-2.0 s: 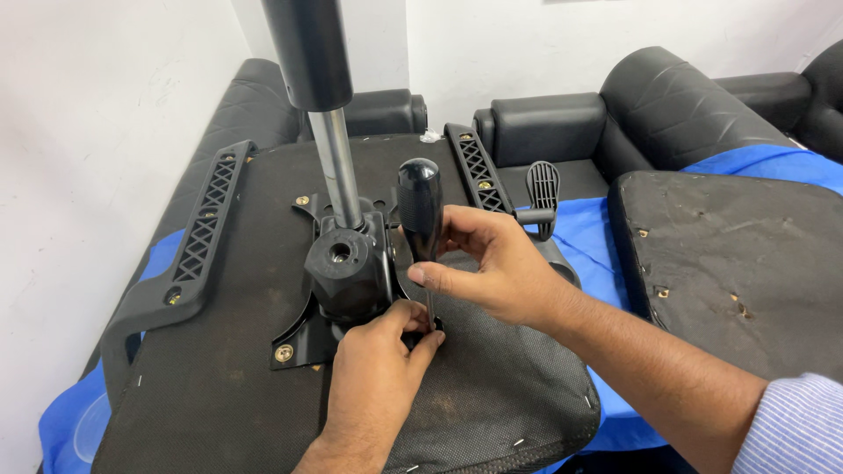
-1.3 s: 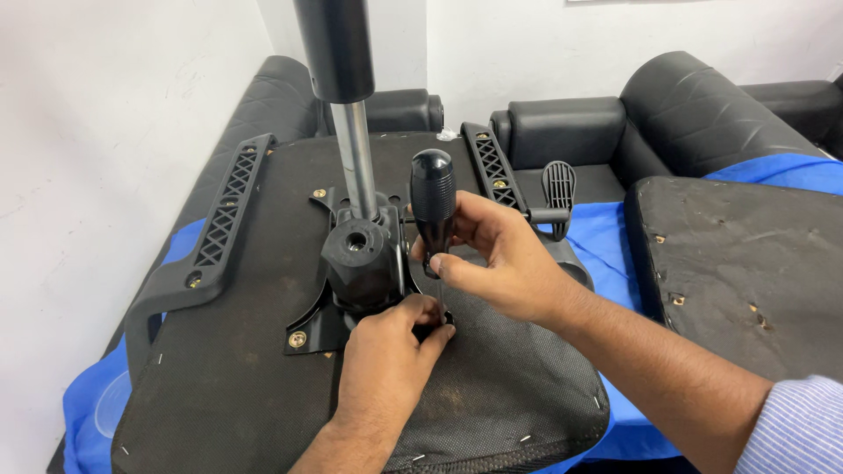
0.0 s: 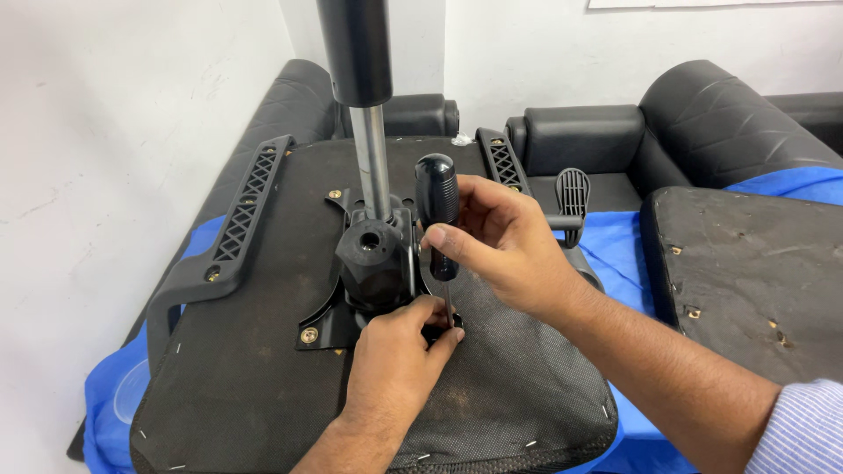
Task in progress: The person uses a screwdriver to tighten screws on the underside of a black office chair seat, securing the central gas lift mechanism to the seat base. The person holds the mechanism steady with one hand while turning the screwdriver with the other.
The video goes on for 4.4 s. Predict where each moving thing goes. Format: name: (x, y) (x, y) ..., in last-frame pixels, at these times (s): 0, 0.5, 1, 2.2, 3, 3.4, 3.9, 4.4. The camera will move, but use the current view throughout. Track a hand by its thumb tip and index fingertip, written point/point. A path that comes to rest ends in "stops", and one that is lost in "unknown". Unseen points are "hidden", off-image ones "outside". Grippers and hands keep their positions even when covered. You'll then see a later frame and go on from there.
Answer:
black-handled screwdriver: (440, 237) (446, 236) (451, 234) (460, 230) (448, 236) stops
right hand: (431, 237)/(423, 202) (436, 217)/(427, 195) (451, 195)/(426, 180) (486, 155)/(459, 197) (476, 160)/(414, 196) (477, 160)/(413, 196) (483, 160)/(416, 194) (481, 159)/(425, 202)

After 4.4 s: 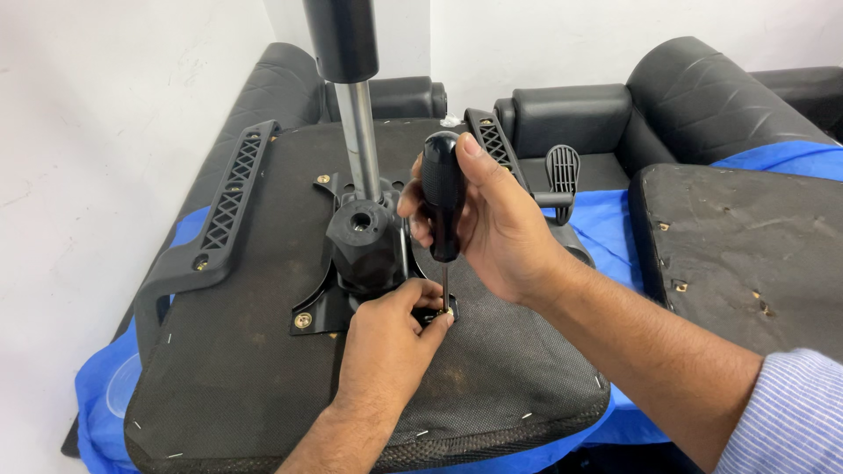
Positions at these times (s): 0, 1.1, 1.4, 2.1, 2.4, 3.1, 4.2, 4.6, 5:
black-handled screwdriver: (443, 217) (444, 218) (450, 216) (451, 224) (459, 222) (451, 216) (459, 221) (460, 223) (465, 227)
right hand: (473, 137)/(416, 183) (474, 125)/(424, 183) (484, 127)/(436, 178) (484, 134)/(430, 189) (495, 125)/(436, 182) (494, 116)/(433, 181) (488, 124)/(433, 195) (489, 131)/(434, 191) (503, 128)/(445, 188)

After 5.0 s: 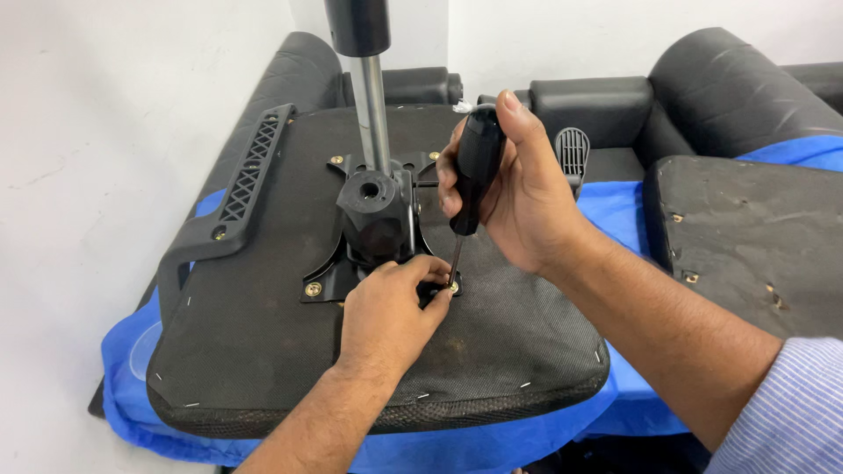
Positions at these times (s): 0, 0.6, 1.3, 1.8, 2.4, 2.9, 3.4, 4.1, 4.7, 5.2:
black-handled screwdriver: (472, 194) (494, 189) (498, 203) (486, 192) (476, 187) stops
brass screw: (452, 287) (471, 280) (474, 287) (470, 284) stops
left hand: (448, 294)/(443, 275) (467, 281)/(464, 263) (468, 295)/(464, 274) (465, 289)/(461, 270) (466, 288)/(462, 267) stops
right hand: (515, 98)/(458, 155) (545, 92)/(480, 154) (548, 113)/(483, 168) (526, 107)/(469, 156) (511, 101)/(457, 158) (514, 99)/(466, 154) (502, 101)/(453, 154) (516, 98)/(462, 150) (514, 100)/(455, 160) (509, 100)/(454, 155)

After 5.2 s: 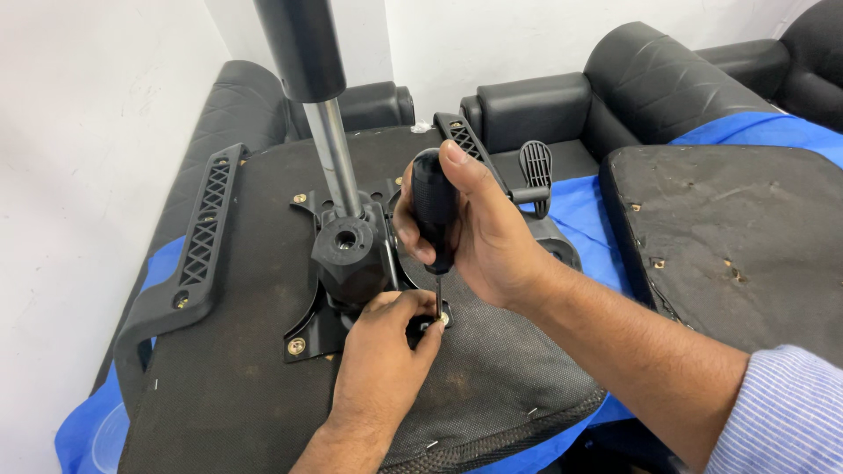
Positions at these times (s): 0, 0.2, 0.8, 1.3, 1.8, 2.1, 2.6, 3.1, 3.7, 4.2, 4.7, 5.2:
right hand: (456, 142)/(408, 203) (448, 146)/(401, 215) (446, 146)/(403, 205) (455, 141)/(411, 206) (453, 139)/(406, 203) (448, 142)/(394, 216) (456, 140)/(408, 212) (457, 133)/(408, 205) (462, 127)/(410, 199) (453, 139)/(407, 207) (454, 135)/(410, 198) (449, 135)/(409, 195)

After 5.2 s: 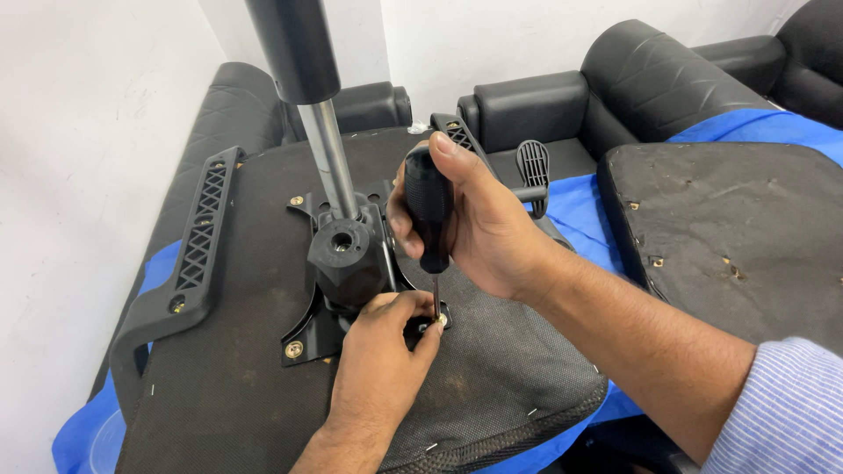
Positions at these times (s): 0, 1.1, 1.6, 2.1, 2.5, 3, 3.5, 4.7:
right hand: (445, 134)/(406, 194) (452, 130)/(401, 207) (444, 129)/(391, 201) (444, 133)/(395, 196) (455, 133)/(403, 195) stops

